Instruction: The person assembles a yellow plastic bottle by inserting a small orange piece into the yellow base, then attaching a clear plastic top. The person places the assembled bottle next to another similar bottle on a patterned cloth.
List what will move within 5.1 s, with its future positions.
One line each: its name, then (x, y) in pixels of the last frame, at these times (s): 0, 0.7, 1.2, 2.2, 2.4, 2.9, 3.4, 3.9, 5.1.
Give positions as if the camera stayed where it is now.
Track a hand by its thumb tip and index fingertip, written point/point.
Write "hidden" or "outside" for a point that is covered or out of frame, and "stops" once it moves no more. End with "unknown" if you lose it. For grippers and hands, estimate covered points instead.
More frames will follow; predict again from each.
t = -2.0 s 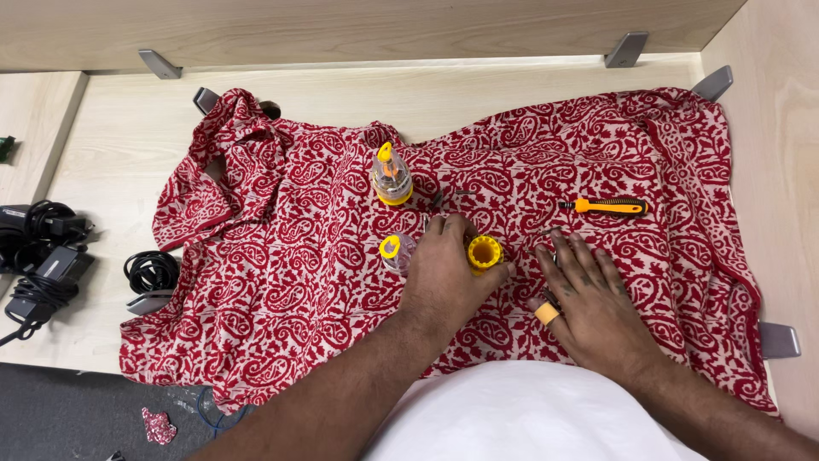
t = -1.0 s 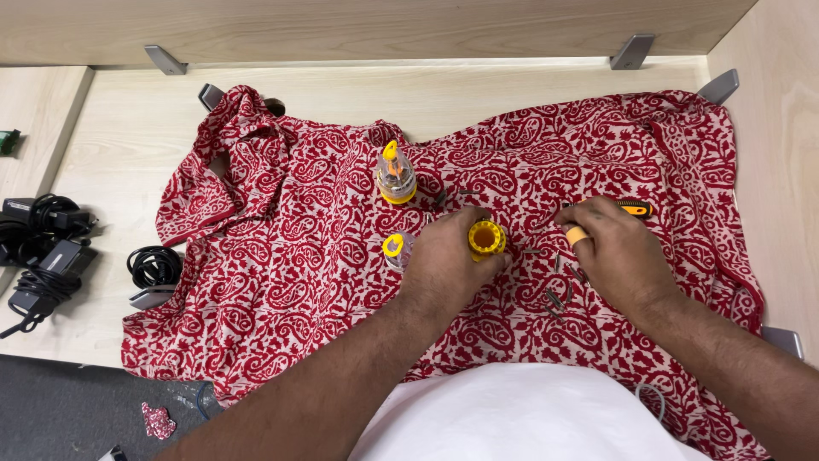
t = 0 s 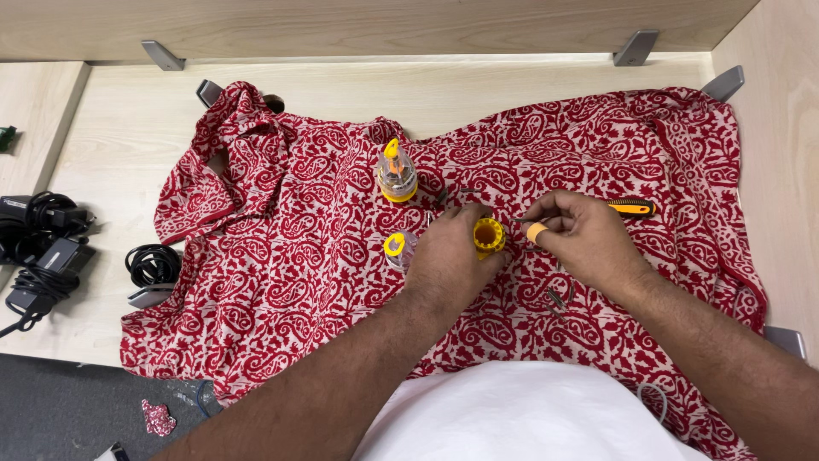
yellow plastic bit holder base: (488, 237) (489, 238) (489, 239) (488, 241) (488, 240) (487, 242) (488, 244) (501, 246) (492, 250)
small metal screwdriver bit: (518, 220) (517, 233) (508, 234) (501, 223) (504, 219) hidden hidden hidden hidden
left hand: (497, 263)/(485, 218) (497, 263)/(483, 220) (497, 265)/(490, 213) (500, 268)/(489, 222) (501, 268)/(488, 223) (500, 267)/(486, 224) (498, 273)/(488, 230) (511, 275)/(503, 232) (514, 277)/(487, 229)
right hand: (530, 232)/(530, 221) (534, 232)/(525, 222) (516, 240)/(512, 231) (518, 233)/(512, 218) (517, 226)/(513, 211) (515, 238)/(505, 221) (518, 240)/(508, 222) (527, 239)/(518, 224) (590, 243)/(584, 237)

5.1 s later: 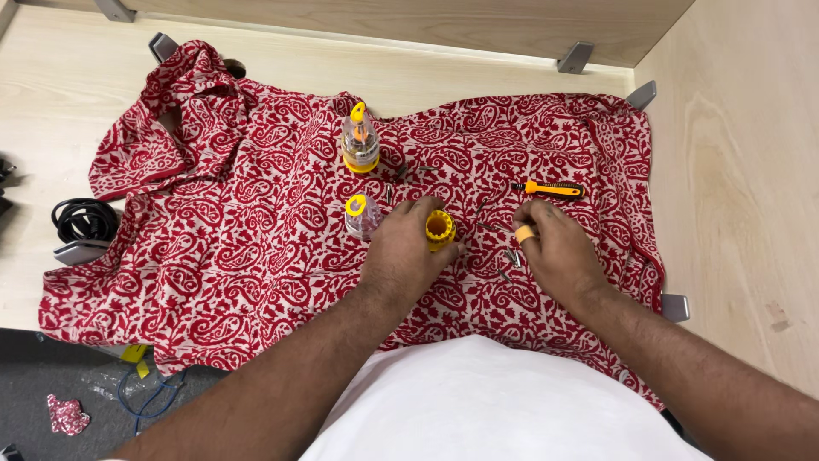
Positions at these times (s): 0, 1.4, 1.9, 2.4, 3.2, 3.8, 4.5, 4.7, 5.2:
right hand: (523, 230)/(519, 225) (471, 238)/(459, 218) (502, 226)/(484, 206) (490, 229)/(483, 218) (472, 227)/(467, 220) (463, 231)/(461, 221) (528, 218)/(522, 201) (526, 261)/(520, 235) (512, 246)/(496, 221)

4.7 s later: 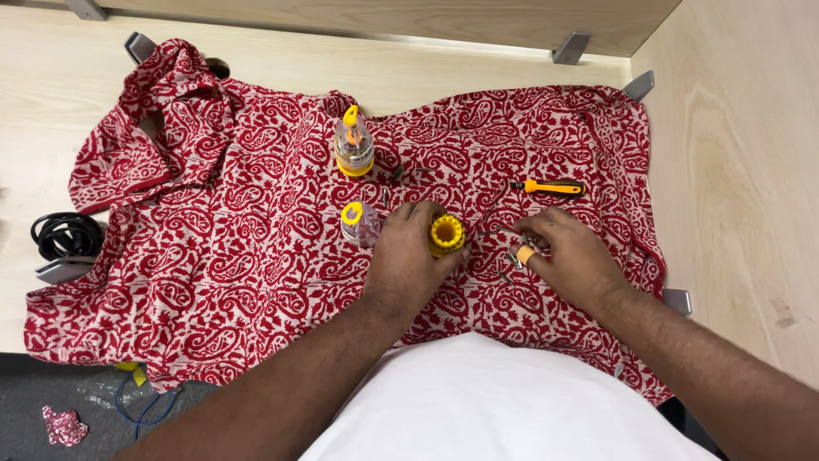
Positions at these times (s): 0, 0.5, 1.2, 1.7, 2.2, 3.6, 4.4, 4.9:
small metal screwdriver bit: hidden hidden (496, 208) (471, 215) (462, 224) hidden hidden hidden
left hand: (464, 259)/(438, 214) (457, 261)/(441, 209) (457, 254)/(447, 204) (459, 247)/(447, 206) (461, 248)/(448, 214) (452, 251)/(436, 212) (446, 252)/(430, 200) (444, 262)/(428, 194)
right hand: (525, 258)/(520, 232) (512, 243)/(495, 219) (513, 222)/(503, 206) (482, 222)/(474, 213) (474, 235)/(466, 222) (459, 181)/(458, 174) (460, 216)/(450, 206) (464, 233)/(442, 209)

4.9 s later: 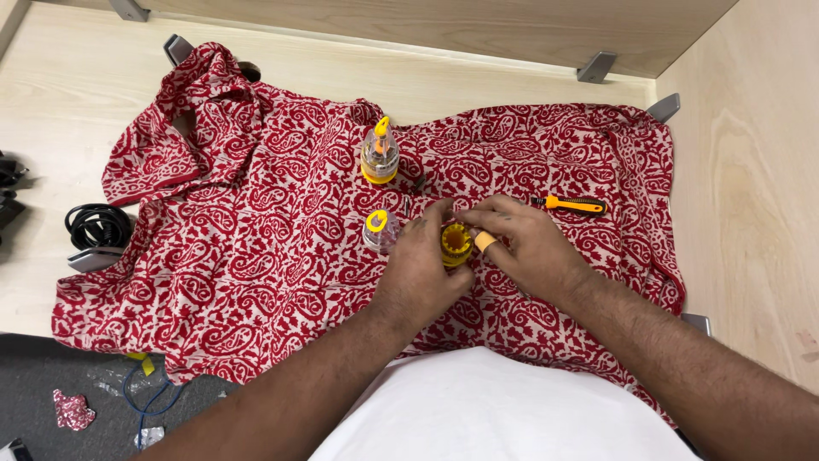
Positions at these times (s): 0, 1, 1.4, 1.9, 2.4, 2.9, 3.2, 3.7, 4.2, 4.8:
yellow plastic bit holder base: (456, 243) (473, 240) (494, 228) stops
left hand: (462, 270)/(448, 202) (402, 221)/(411, 204) (405, 225)/(419, 196) (434, 189)/(438, 167) (485, 195)/(482, 179) (485, 200)/(486, 167) (481, 203)/(489, 151) (484, 204)/(495, 156) (484, 210)/(496, 155) (478, 184)/(480, 162)
right hand: (482, 242)/(462, 217) (466, 269)/(474, 211) (484, 252)/(497, 199) (484, 253)/(494, 198) (485, 249)/(496, 204) stops

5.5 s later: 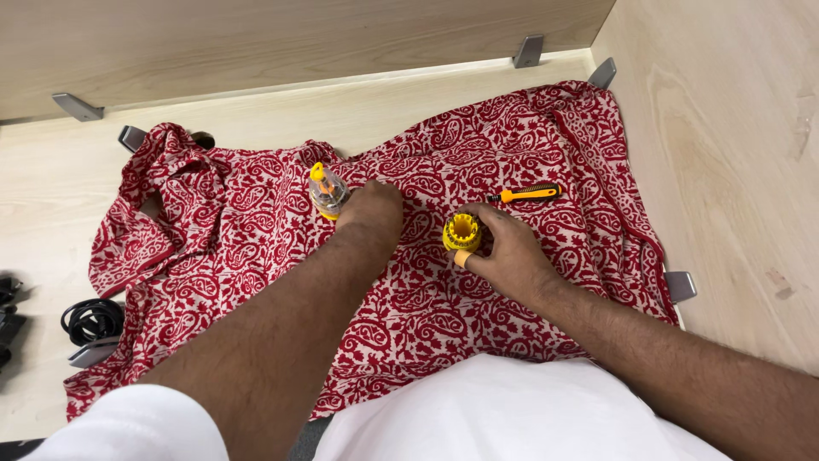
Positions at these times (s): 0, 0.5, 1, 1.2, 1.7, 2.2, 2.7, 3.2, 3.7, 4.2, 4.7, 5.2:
small metal screwdriver bit: hidden (428, 196) (427, 183) (433, 183) (459, 178) (445, 195) (446, 206) (452, 207) (459, 208) hidden hidden hidden
left hand: (375, 237)/(378, 211) (422, 205)/(428, 197) (436, 191)/(434, 184) (439, 188)/(434, 182) (455, 175)/(450, 177) (438, 188)/(443, 180) (443, 203)/(442, 197) (448, 206)/(448, 200) (451, 206)/(452, 202) (455, 213)/(454, 206) (466, 218)/(461, 211) (458, 220)/(453, 207)
right hand: (457, 257)/(466, 210) (456, 256)/(464, 209) (454, 261)/(459, 212) (458, 240)/(463, 200) (475, 196)/(466, 180) (481, 189)/(477, 183) (482, 206)/(474, 197) (478, 210)/(471, 202) (479, 217)/(471, 209) (473, 213)/(469, 207) (480, 212)/(473, 209) (489, 212)/(481, 208)

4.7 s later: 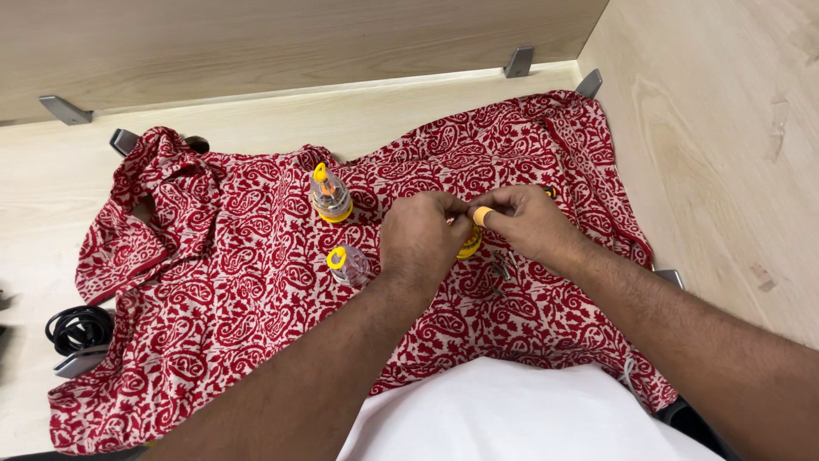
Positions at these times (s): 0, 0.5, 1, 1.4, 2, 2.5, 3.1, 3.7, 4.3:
yellow plastic bit holder base: (468, 241) (468, 241) (468, 241) (468, 241) (468, 241) (452, 234) stops
left hand: (467, 221)/(461, 214) (458, 224)/(454, 211) (457, 220)/(454, 203) (463, 228)/(461, 215) (449, 225)/(442, 217) (455, 219)/(436, 204) (447, 253)/(446, 192) (452, 260)/(435, 174) (475, 259)/(433, 190)
right hand: (479, 216)/(471, 213) (488, 216)/(480, 212) (499, 217)/(482, 213) (499, 228)/(484, 224) (497, 274)/(491, 251) (512, 257)/(501, 242) (514, 229)/(507, 216) (513, 219)/(502, 211) (533, 229)/(518, 219)

